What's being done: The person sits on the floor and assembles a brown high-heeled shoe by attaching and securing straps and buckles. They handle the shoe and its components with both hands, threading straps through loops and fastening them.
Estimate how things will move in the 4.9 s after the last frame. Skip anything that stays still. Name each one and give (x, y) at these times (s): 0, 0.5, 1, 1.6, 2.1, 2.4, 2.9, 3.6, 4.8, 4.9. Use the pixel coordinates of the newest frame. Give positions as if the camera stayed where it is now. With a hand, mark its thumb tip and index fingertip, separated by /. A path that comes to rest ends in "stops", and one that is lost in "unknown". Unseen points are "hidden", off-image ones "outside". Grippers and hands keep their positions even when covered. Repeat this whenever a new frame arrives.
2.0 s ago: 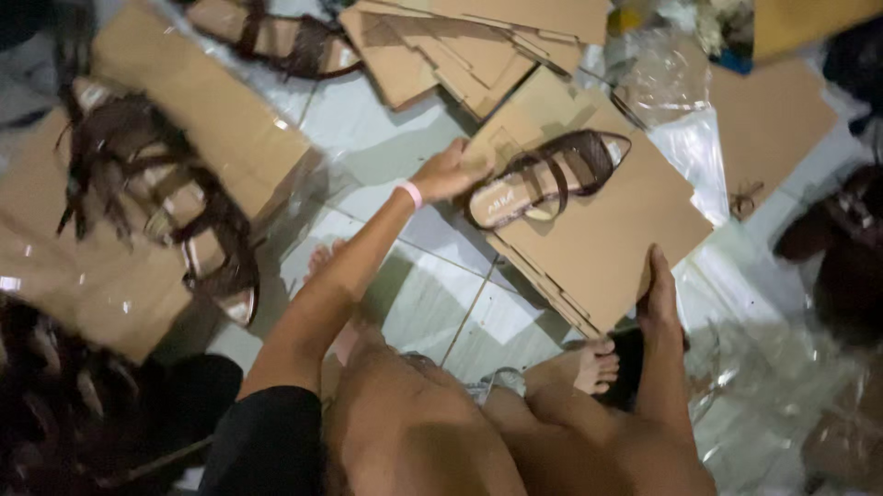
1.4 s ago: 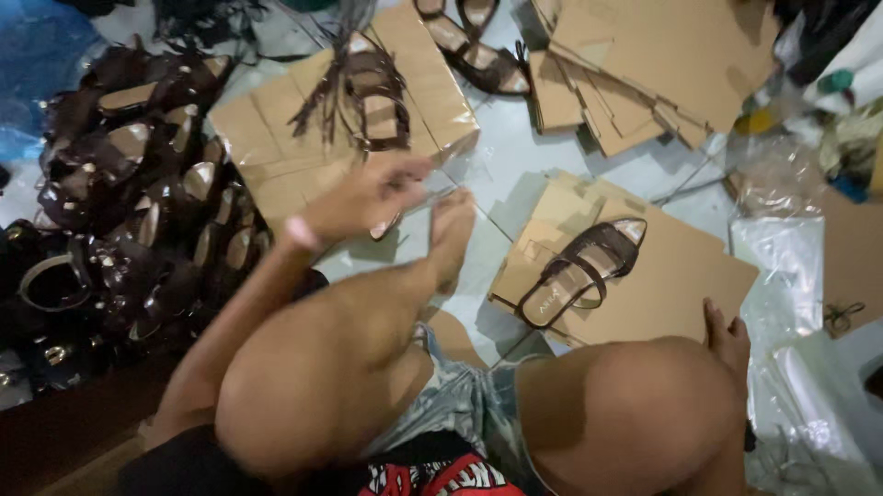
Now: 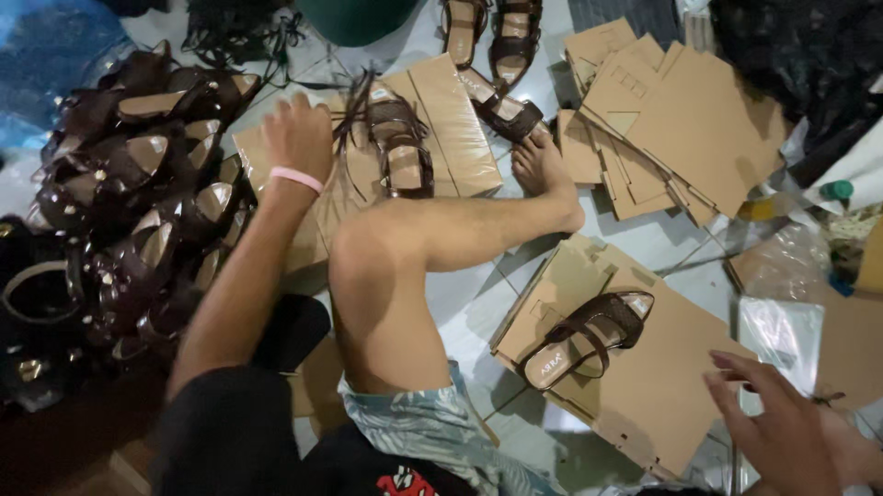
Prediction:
brown pointed-toe sandal: (588, 340) (588, 340) (588, 340) (588, 340) (588, 340) (588, 340) (588, 340) (588, 340) (596, 373) (599, 372)
bundle of thin brown straps: (350, 107) hidden hidden (504, 263) (519, 297) (529, 293) (381, 204) (347, 195) stops
single thin brown strap: hidden hidden hidden hidden (470, 258) (509, 307) (449, 324) (612, 403) (661, 465) (662, 469)
left hand: (321, 118)/(318, 117) (319, 102)/(314, 97) (441, 143)/(439, 127) (370, 223)/(388, 202) (425, 269)/(421, 267) (438, 323)/(437, 315) (440, 376)/(448, 361) (574, 384)/(585, 385) (599, 410)/(595, 395) (607, 416)/(603, 400)
right hand: (716, 383)/(726, 357) (731, 378)/(737, 361) (700, 396)/(704, 382) (499, 285)/(501, 270) (506, 276)/(533, 244) (563, 264)/(575, 248) (393, 141)/(415, 94) (648, 420)/(638, 403) (635, 426)/(644, 428) (634, 421)/(642, 422)

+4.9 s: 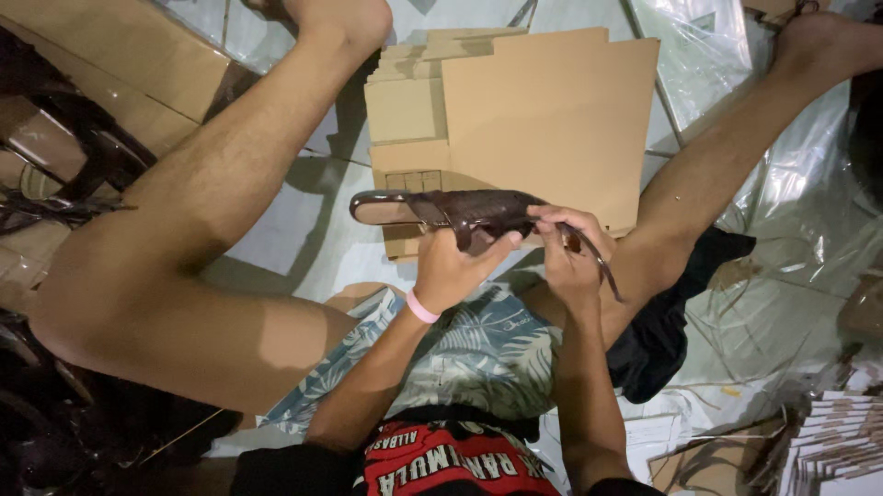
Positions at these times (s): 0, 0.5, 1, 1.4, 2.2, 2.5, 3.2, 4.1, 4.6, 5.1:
single thin brown strap: (590, 248) (568, 258) (567, 274) (561, 282) (573, 216) (596, 188) (583, 170) (605, 193) (588, 165) (586, 164)
left hand: (508, 238)/(499, 222) (505, 226)/(492, 226) (507, 229)/(493, 232) (513, 235)/(493, 243) (515, 221)/(491, 235) (505, 221)/(497, 226) (503, 231)/(498, 240) (509, 249)/(491, 254) (499, 227)/(489, 219) (499, 227)/(491, 214)
right hand: (544, 218)/(551, 214) (528, 216)/(529, 210) (526, 216)/(529, 208) (523, 216)/(527, 209) (523, 202)/(536, 180) (519, 197)/(532, 197) (514, 210)/(520, 207) (532, 226)/(538, 229) (519, 194)/(525, 199) (520, 192)/(522, 200)

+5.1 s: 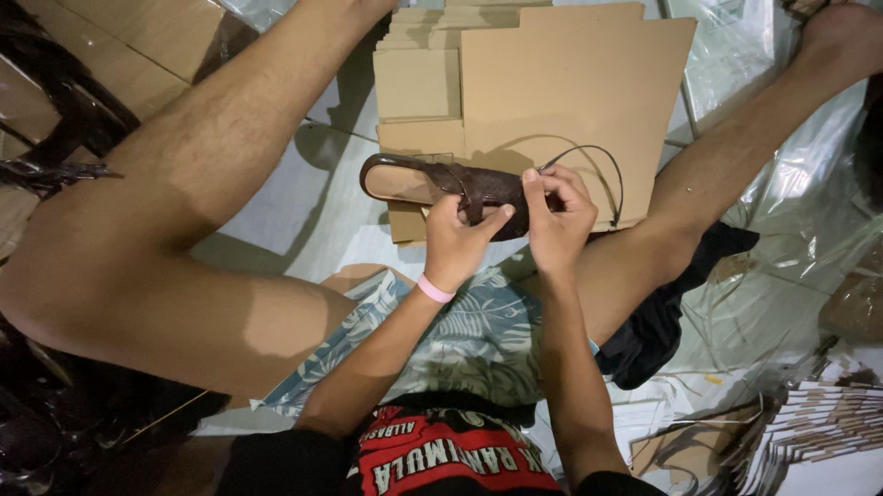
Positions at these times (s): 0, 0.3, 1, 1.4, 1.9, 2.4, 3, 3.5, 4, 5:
brown pointed-toe sandal: (459, 189) (456, 192) (460, 189) (467, 187) (464, 189) (469, 185) (467, 189) (468, 188) (464, 187) (473, 222)
single thin brown strap: (602, 149) (598, 145) (588, 158) (591, 158) (602, 174) (625, 183) (632, 188) (630, 189) (632, 190) (613, 181)
left hand: (507, 211)/(499, 197) (508, 204)/(505, 193) (510, 211)/(508, 201) (514, 211)/(505, 199) (515, 211)/(504, 200) (513, 207)/(496, 188) (510, 215)/(488, 153) (515, 212)/(486, 164) (506, 209)/(506, 190) (504, 203)/(501, 188)
right hand: (531, 175)/(531, 183) (525, 172)/(527, 180) (535, 190)/(578, 172) (533, 201)/(529, 187) (532, 198)/(533, 195) (532, 196)/(530, 178) (530, 199)/(531, 178) (532, 198)/(536, 186) (527, 199)/(532, 184) (524, 204)/(528, 174)

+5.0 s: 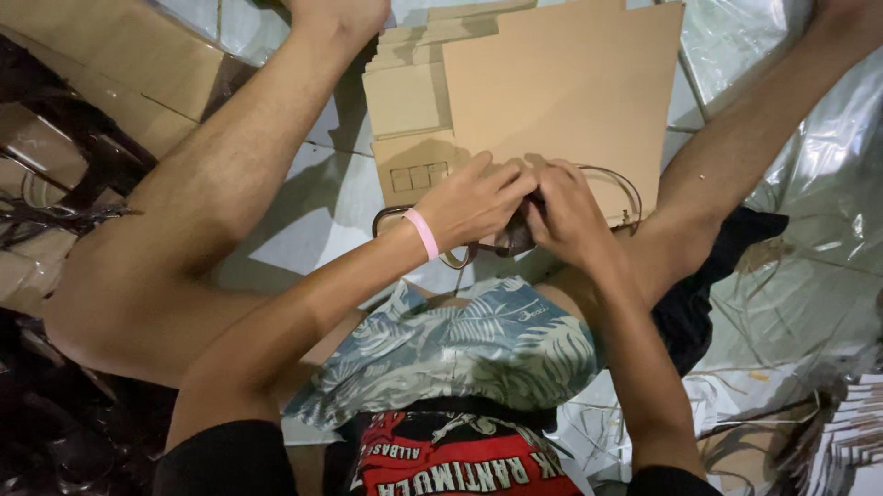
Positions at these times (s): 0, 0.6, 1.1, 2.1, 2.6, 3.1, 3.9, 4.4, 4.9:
brown pointed-toe sandal: (476, 227) (480, 223) (481, 221) (457, 216) (459, 164) (457, 167) (467, 161) (466, 163) (463, 167)
single thin brown strap: (615, 175) (585, 156) (589, 155) (582, 169) (579, 177) (611, 209) (610, 191) stops
left hand: (506, 206)/(502, 191) (486, 198)/(494, 187) (507, 208)/(507, 186) (495, 256)/(482, 224) (492, 208)/(487, 194) (498, 216)/(492, 186) (509, 211)/(506, 205) stops
right hand: (527, 206)/(526, 176) (521, 200)/(538, 181) (528, 201)/(538, 179) (517, 213)/(525, 207) (538, 212)/(547, 204) (530, 205)/(518, 193) (529, 212)/(524, 200) (531, 210)/(526, 202) (531, 206)/(525, 193)

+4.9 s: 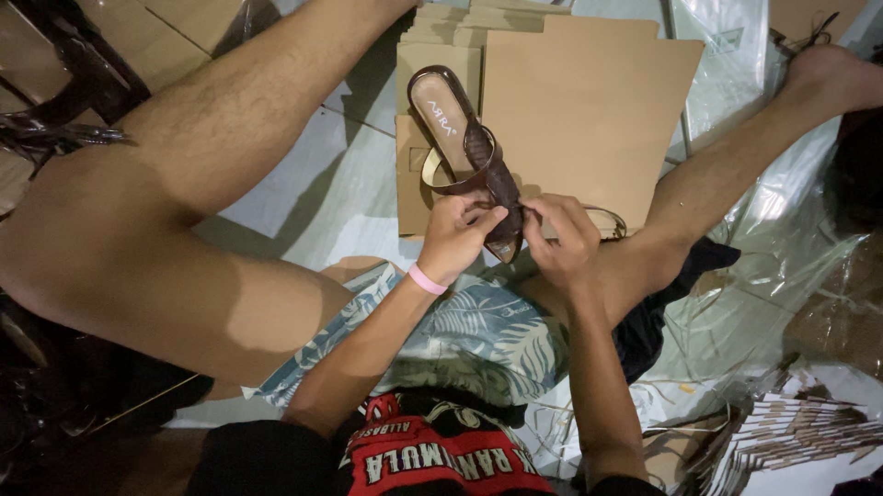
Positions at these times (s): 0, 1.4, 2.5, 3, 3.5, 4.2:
brown pointed-toe sandal: (468, 163) (475, 155) (473, 150) (468, 181) (461, 206) (475, 197)
single thin brown strap: (607, 212) (583, 187) (602, 165) (597, 189) (605, 191) (598, 158)
left hand: (504, 213)/(507, 203) (513, 189)/(515, 192) (508, 185)/(513, 188) (501, 198)/(506, 197) (478, 270)/(482, 240) (489, 204)/(505, 199)
right hand: (531, 211)/(531, 198) (526, 202)/(533, 200) (526, 195)/(531, 186) (515, 211)/(522, 211) (543, 213)/(572, 191) (535, 224)/(537, 205)

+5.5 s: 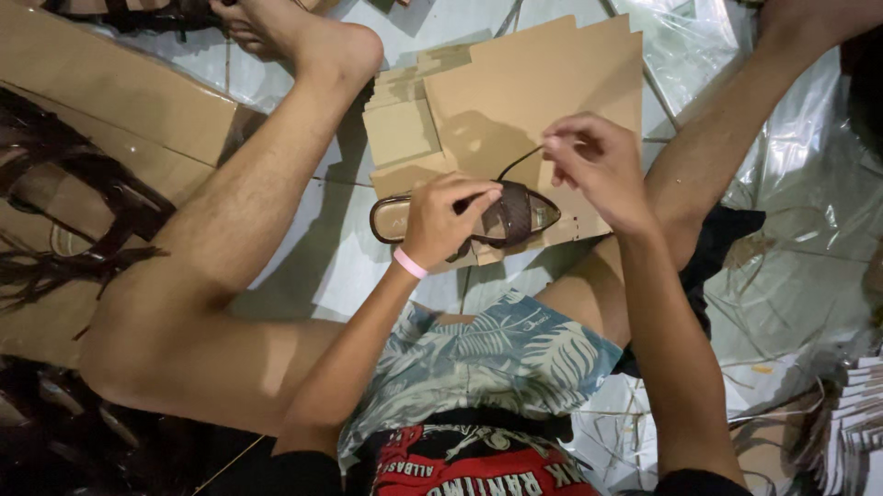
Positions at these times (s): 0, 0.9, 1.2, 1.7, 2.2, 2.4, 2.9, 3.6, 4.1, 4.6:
brown pointed-toe sandal: (466, 218) (468, 219) (467, 220) (467, 222) (467, 224) (467, 223) (466, 223) (468, 224) (468, 230) (476, 243)
single thin brown strap: (533, 152) (574, 222) (577, 196) (539, 126) (541, 125) (543, 118) (539, 110) (557, 137) (489, 227) (510, 229)
left hand: (495, 198)/(493, 191) (505, 181)/(503, 176) (512, 191)/(507, 182) (498, 213)/(499, 202) (494, 213)/(497, 205) (493, 214)/(498, 200) (491, 212)/(503, 199) (499, 189)/(497, 184) (507, 191)/(501, 190) (502, 210)/(497, 212)
right hand: (552, 146)/(553, 141) (613, 259)/(599, 271) (619, 240)/(606, 243) (585, 102)/(572, 104) (591, 89)/(576, 99) (588, 84)/(575, 86) (577, 68)/(562, 61) (581, 153)/(576, 143) (485, 255)/(480, 254) (493, 256)/(482, 254)

